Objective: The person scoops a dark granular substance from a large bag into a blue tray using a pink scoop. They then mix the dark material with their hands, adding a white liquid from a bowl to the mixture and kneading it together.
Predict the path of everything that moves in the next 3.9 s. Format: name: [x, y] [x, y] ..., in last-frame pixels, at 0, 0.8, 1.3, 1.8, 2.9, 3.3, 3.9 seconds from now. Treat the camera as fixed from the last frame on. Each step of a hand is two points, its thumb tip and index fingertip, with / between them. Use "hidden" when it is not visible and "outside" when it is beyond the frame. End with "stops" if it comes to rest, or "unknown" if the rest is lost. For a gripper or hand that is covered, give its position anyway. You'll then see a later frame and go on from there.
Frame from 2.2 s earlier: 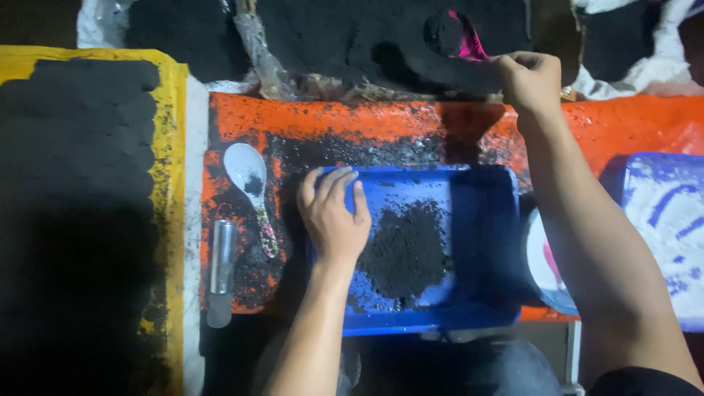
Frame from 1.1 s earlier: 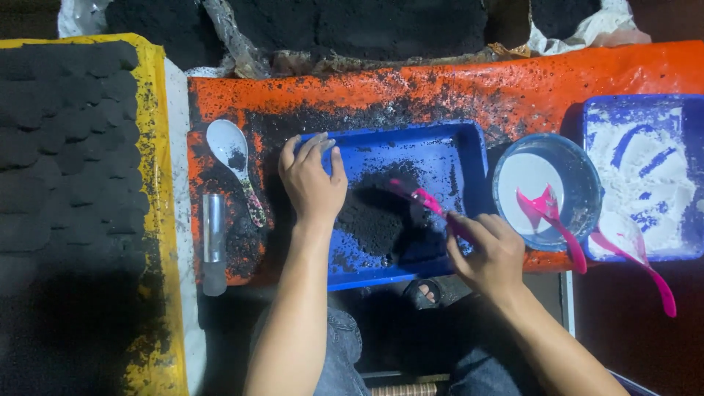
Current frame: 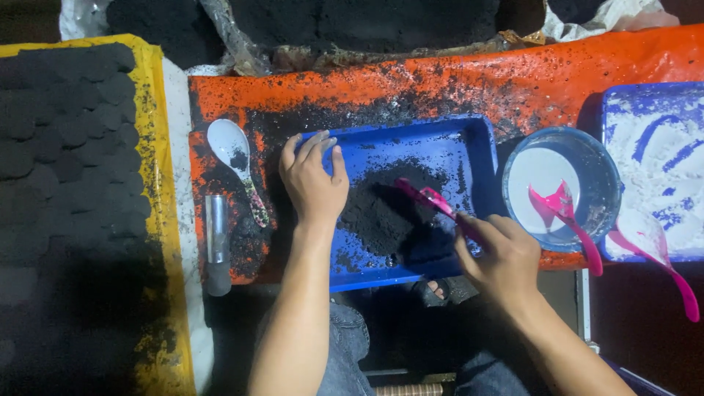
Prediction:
pink plastic scoop: [429, 198] [422, 21] [330, 23] outside [348, 11] outside [440, 56]
right hand: [457, 230]/[463, 224] [446, 24]/[456, 42] [355, 20]/[354, 15] [405, 2]/outside [365, 10]/[375, 10] outside/[377, 4] [478, 74]/[473, 74]

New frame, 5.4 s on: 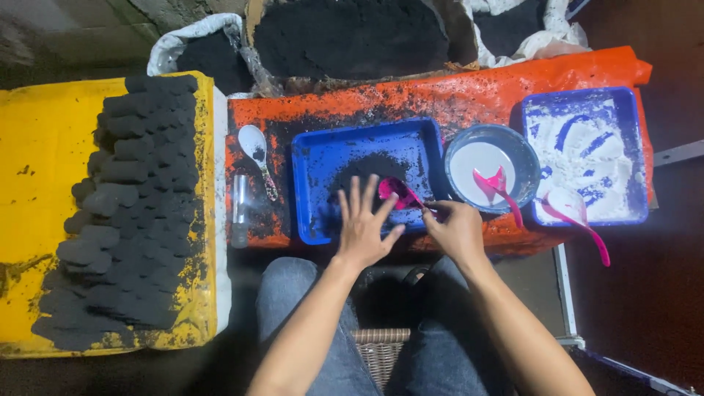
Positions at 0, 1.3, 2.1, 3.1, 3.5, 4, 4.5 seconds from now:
pink plastic scoop: [400, 195] [409, 63] [374, 41] [374, 61] stops
left hand: [404, 228]/[397, 195] [374, 184]/[353, 163] [371, 175]/[357, 163] [380, 190]/[366, 172] [370, 207]/[364, 183] [378, 219]/[367, 192] [372, 215]/[365, 184]
right hand: [425, 210]/[427, 206] [427, 78]/[424, 75] [404, 47]/[392, 43] [401, 155]/[397, 149] [381, 211]/[375, 189] [381, 215]/[372, 187] [379, 205]/[372, 177]

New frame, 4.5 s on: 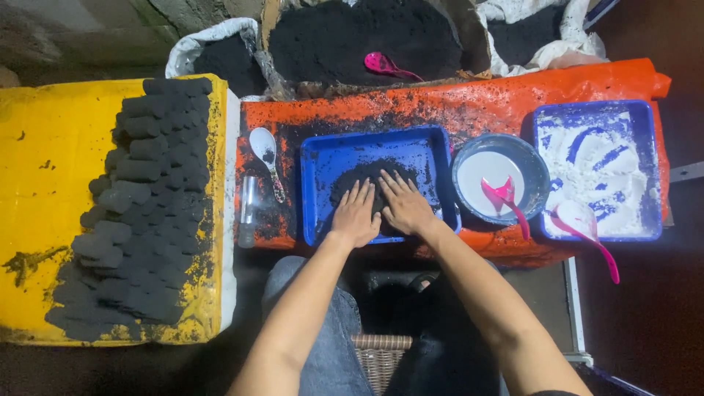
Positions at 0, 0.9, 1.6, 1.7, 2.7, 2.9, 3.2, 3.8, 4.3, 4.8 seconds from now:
left hand: [378, 217]/[372, 187] [383, 231]/[377, 210] [376, 224]/[376, 194] [375, 224]/[375, 193] [372, 205]/[370, 193] [386, 223]/[380, 213] [356, 210]/[351, 187] [361, 183]/[351, 169] [368, 171]/[366, 160] [365, 170]/[366, 159]
right hand: [385, 208]/[379, 180] [393, 232]/[385, 205] [388, 220]/[378, 191] [388, 219]/[379, 189] [414, 226]/[406, 204] [388, 231]/[380, 207] [404, 217]/[399, 193] [395, 185]/[392, 161] [390, 177]/[380, 154] [391, 176]/[378, 156]

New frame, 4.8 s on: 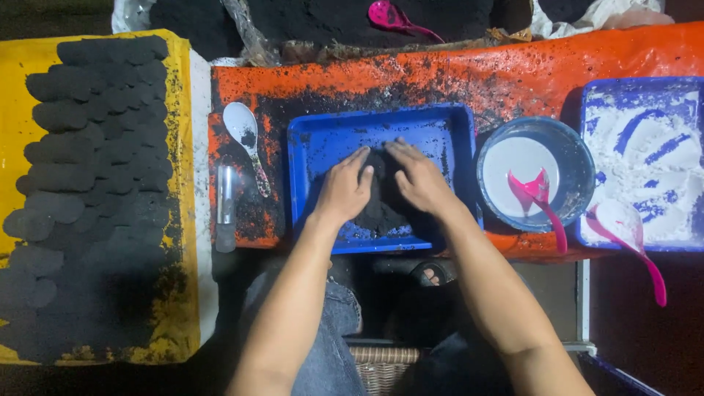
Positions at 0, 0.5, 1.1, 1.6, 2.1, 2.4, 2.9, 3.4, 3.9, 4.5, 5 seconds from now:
left hand: [369, 166]/[370, 149] [365, 174]/[370, 156] [370, 180]/[371, 153] [363, 192]/[356, 167] [334, 208]/[330, 184] [337, 202]/[334, 189] [341, 193]/[340, 183] [387, 202]/[383, 188] [390, 202]/[388, 195] [386, 195]/[384, 191] [381, 200]/[378, 193]
right hand: [400, 172]/[385, 146] [401, 180]/[385, 153] [396, 180]/[382, 156] [399, 189]/[389, 159] [425, 185]/[428, 149] [432, 185]/[437, 148] [432, 179]/[437, 146] [387, 189]/[392, 182] [380, 193]/[389, 190] [385, 186]/[394, 184] [398, 190]/[401, 183]

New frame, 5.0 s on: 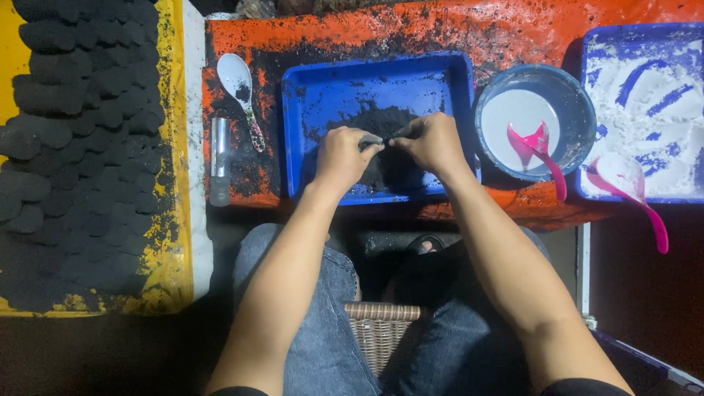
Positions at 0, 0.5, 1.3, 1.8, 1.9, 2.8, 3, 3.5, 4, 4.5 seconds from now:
left hand: [376, 147]/[374, 140] [365, 140]/[359, 142] [369, 142]/[353, 120] [371, 131]/[365, 114] [369, 127]/[352, 107] [368, 142]/[342, 124] [370, 134]/[345, 117] [373, 140]/[350, 130] [356, 137]/[347, 174] [356, 125]/[356, 173]
right hand: [395, 139]/[398, 132] [425, 126]/[422, 121] [401, 138]/[402, 110] [392, 138]/[385, 112] [401, 130]/[399, 99] [404, 138]/[424, 111] [397, 139]/[410, 110] [397, 156]/[407, 121] [427, 149]/[427, 158] [414, 138]/[418, 151]

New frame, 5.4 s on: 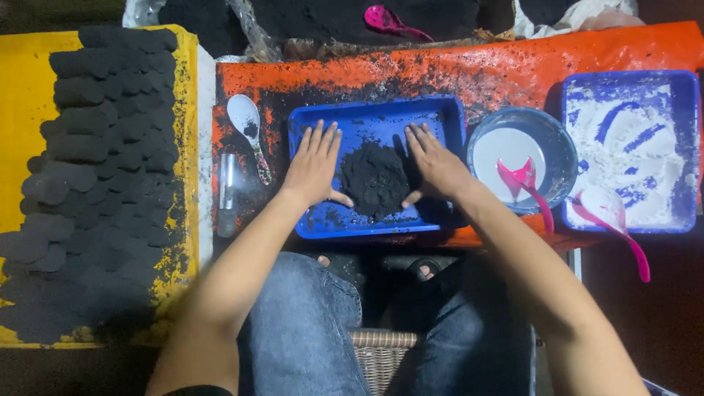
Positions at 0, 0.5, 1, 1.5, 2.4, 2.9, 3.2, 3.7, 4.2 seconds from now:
left hand: [352, 208]/[339, 135] [363, 216]/[350, 139] [372, 225]/[355, 149] [384, 219]/[358, 151] [381, 195]/[350, 162] [376, 176]/[352, 143] [372, 173]/[355, 140] [372, 167]/[358, 142] [370, 168]/[367, 149]
right hand: [412, 210]/[406, 131] [417, 204]/[400, 131] [409, 221]/[399, 143] [387, 221]/[394, 145] [380, 190]/[410, 159] [385, 171]/[404, 135] [380, 169]/[396, 131] [382, 168]/[393, 134] [381, 164]/[381, 148]

